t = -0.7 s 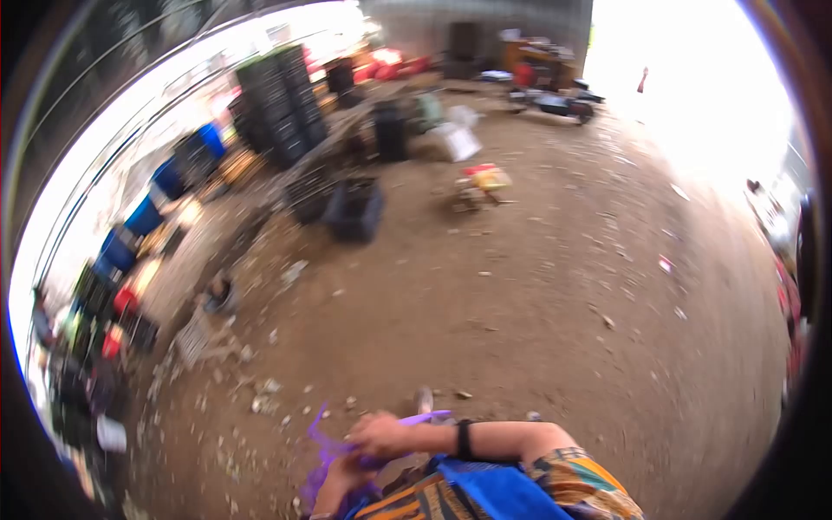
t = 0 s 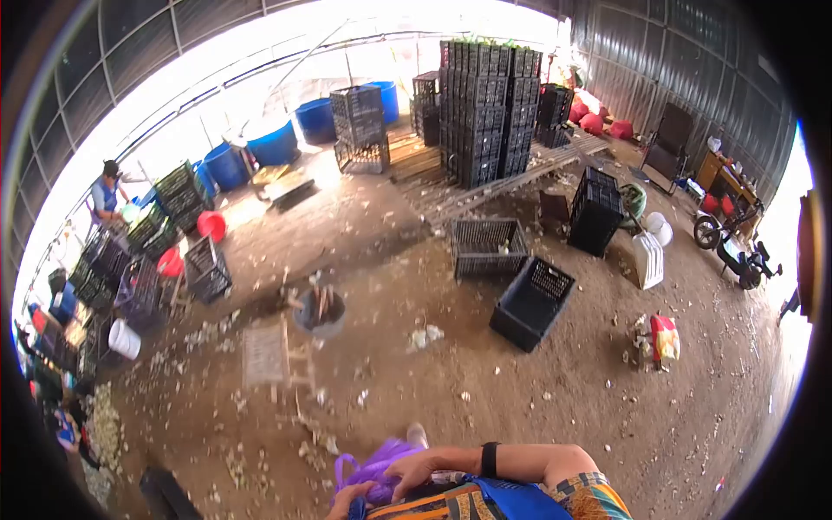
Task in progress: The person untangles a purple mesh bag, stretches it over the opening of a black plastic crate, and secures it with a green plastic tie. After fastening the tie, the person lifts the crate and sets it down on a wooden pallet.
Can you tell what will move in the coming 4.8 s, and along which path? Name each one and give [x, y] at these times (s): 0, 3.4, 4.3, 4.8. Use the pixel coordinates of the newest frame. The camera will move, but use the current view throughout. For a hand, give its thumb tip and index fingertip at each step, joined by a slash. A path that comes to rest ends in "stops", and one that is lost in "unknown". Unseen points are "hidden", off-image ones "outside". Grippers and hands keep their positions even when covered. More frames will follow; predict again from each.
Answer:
bundle of purple mesh bags: [380, 471] [451, 28] [444, 32] [444, 32]
purple mesh bag: hidden hidden [363, 90] [361, 71]
left hand: [376, 501]/[377, 483] [366, 78]/[370, 79] [350, 70]/[349, 70] [358, 76]/[358, 75]
right hand: [395, 498]/[390, 486] [443, 39]/[449, 43] [391, 111]/[392, 115] [363, 67]/[362, 68]

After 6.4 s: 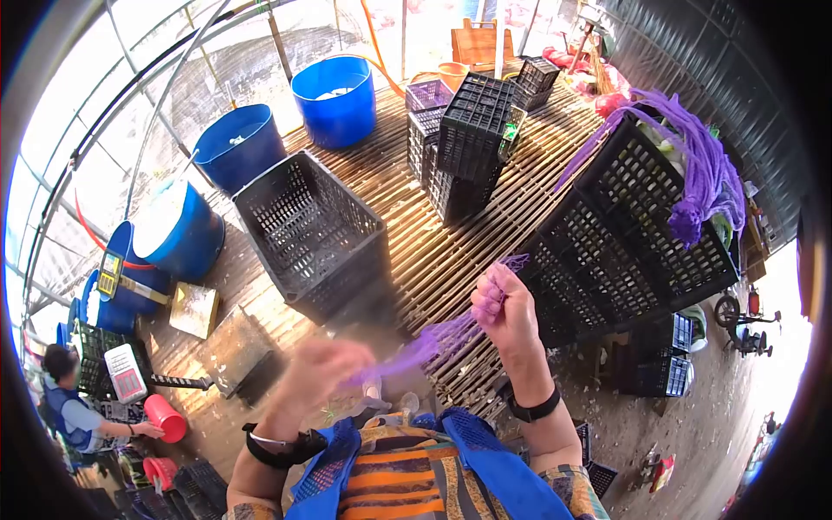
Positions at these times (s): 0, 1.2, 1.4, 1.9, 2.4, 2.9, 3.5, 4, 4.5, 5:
purple mesh bag: [435, 338] [465, 313] [460, 314] [456, 329] [436, 324] [393, 317] [331, 317] [376, 343] [414, 333] [391, 321]
left hand: [369, 363]/[368, 360] [456, 320]/[450, 322] [435, 305]/[440, 304] [457, 326]/[456, 321] [403, 303]/[406, 307] [354, 296]/[357, 299] [299, 301]/[305, 307] [338, 301]/[354, 320] [411, 397]/[399, 341] [282, 275]/[299, 294]
right hand: [498, 266]/[499, 283] [474, 259]/[476, 273] [491, 255]/[493, 270] [456, 254]/[456, 269] [490, 257]/[486, 266] [417, 310]/[414, 319] [376, 350]/[370, 338] [374, 351]/[373, 350] [458, 266]/[460, 277] [482, 278]/[488, 286]

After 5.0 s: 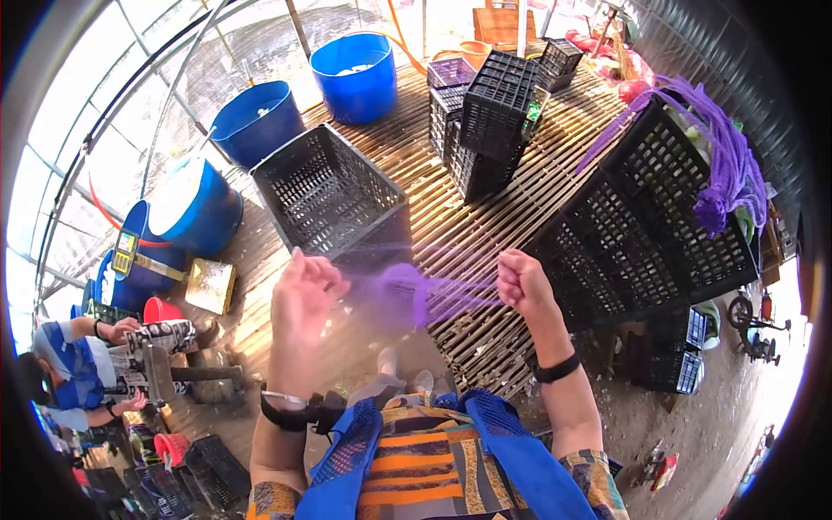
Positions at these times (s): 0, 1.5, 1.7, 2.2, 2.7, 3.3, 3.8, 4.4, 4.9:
purple mesh bag: [413, 294] [283, 144] [291, 155] [294, 169] [289, 167] [284, 171] [315, 172] [338, 170] [343, 173]
left hand: [300, 244]/[318, 263] [183, 196]/[190, 195] [194, 210]/[202, 210] [216, 216]/[222, 219] [258, 216]/[257, 220] [252, 225]/[250, 226] [252, 218]/[254, 220] [295, 204]/[295, 210] [292, 208]/[293, 215]
right hand: [506, 253]/[513, 263] [390, 84]/[390, 85] [363, 95]/[365, 94] [336, 118]/[339, 120] [358, 124]/[361, 124] [324, 117]/[323, 118] [391, 140]/[392, 140] [408, 114]/[415, 115] [398, 125]/[406, 130]

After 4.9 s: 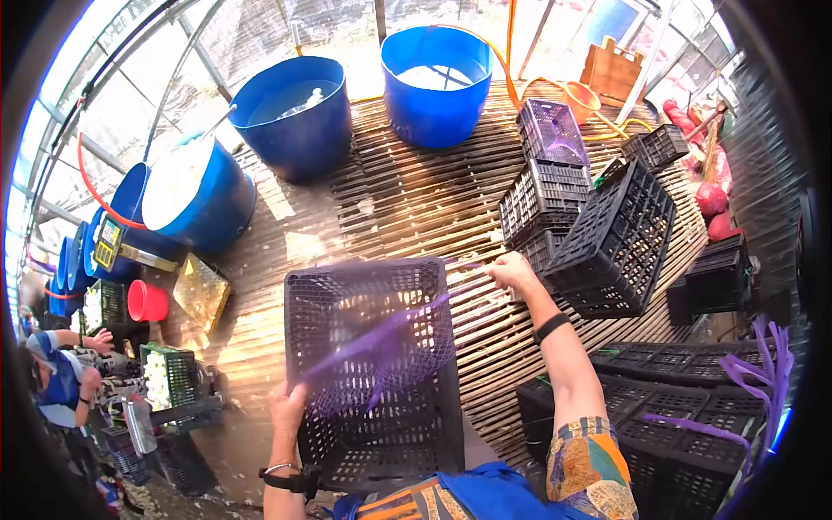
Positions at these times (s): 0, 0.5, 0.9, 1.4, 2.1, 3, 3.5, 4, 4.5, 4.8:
purple mesh bag: [383, 344] [377, 357] [345, 383] [368, 417] [387, 405] [409, 409] [430, 381] [463, 370] [452, 391] [427, 397]
black plastic crate: [373, 373] [373, 373] [373, 373] [373, 373] [373, 373] [402, 387] [413, 367] [434, 357] [423, 376] [408, 383]
left hand: [302, 386]/[301, 384] [286, 388]/[284, 389] [257, 416]/[256, 415] [259, 427]/[266, 432] [294, 426]/[309, 436] [310, 385]/[331, 391] [324, 310]/[328, 317] [320, 268]/[321, 277] [320, 303]/[331, 314] [303, 308]/[304, 322]
right hand: [486, 268]/[494, 278] [492, 344]/[482, 326] [434, 370]/[422, 353] [492, 472]/[491, 461] [488, 471]/[473, 459] [483, 415]/[478, 391] [496, 402]/[485, 376] [502, 387]/[492, 364] [493, 399]/[487, 374] [492, 407]/[483, 385]

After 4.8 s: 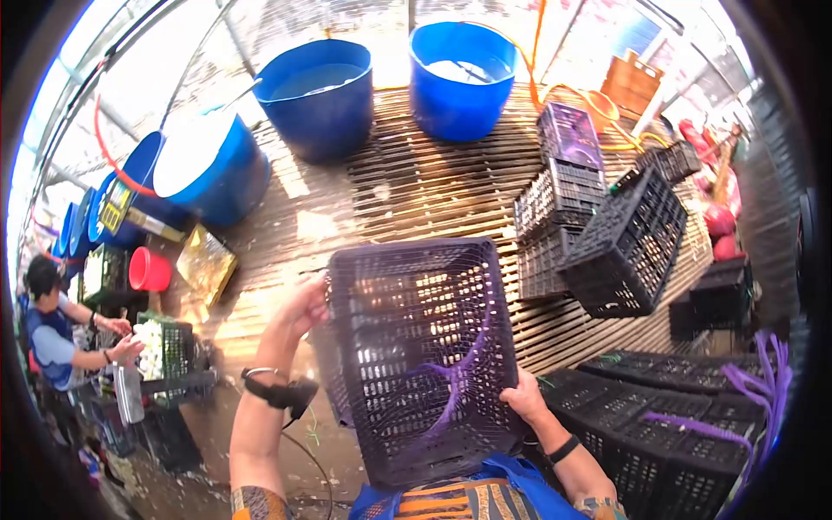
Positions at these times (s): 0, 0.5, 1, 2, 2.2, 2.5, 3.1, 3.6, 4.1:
purple mesh bag: [449, 370] [444, 369] [433, 334] [581, 101] [606, 99] [606, 104] [603, 119] [601, 130] [601, 130]
black plastic crate: [426, 357] [428, 357] [427, 320] [578, 95] [603, 95] [604, 101] [603, 118] [601, 130] [601, 130]
black plastic crate: [624, 244] [624, 244] [624, 244] [624, 244] [624, 244] [624, 244] [624, 244] [623, 237] [607, 244]
left hand: [323, 272]/[322, 286] [332, 268]/[336, 271] [320, 338]/[301, 279] [558, 87]/[534, 89] [573, 96]/[567, 89] [551, 86]/[551, 89] [563, 121]/[567, 117] [619, 142]/[615, 152] [620, 178]/[616, 192]
right hand: [506, 392]/[497, 369] [503, 389]/[498, 361] [513, 356]/[502, 323] [586, 131]/[591, 132] [597, 128]/[603, 131] [603, 113]/[614, 130] [603, 151]/[604, 158] [668, 242]/[668, 259] [639, 240]/[635, 252]

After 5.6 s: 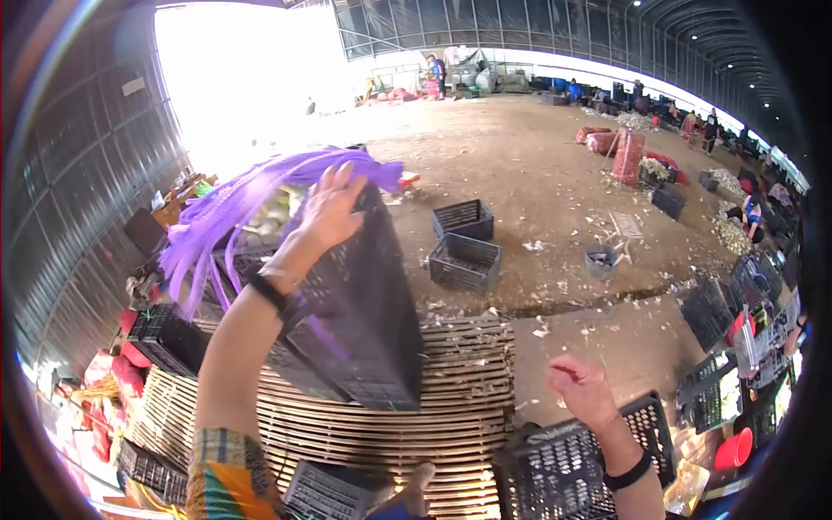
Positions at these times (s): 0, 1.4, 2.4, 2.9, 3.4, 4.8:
purple mesh bag: hidden [700, 379] [616, 412] [618, 488] [607, 457] [628, 509]
left hand: [358, 211]/[364, 174] [372, 206]/[387, 171] [657, 403]/[649, 413] [652, 455]/[640, 463] [647, 409]/[645, 433] [671, 440]/[655, 453]

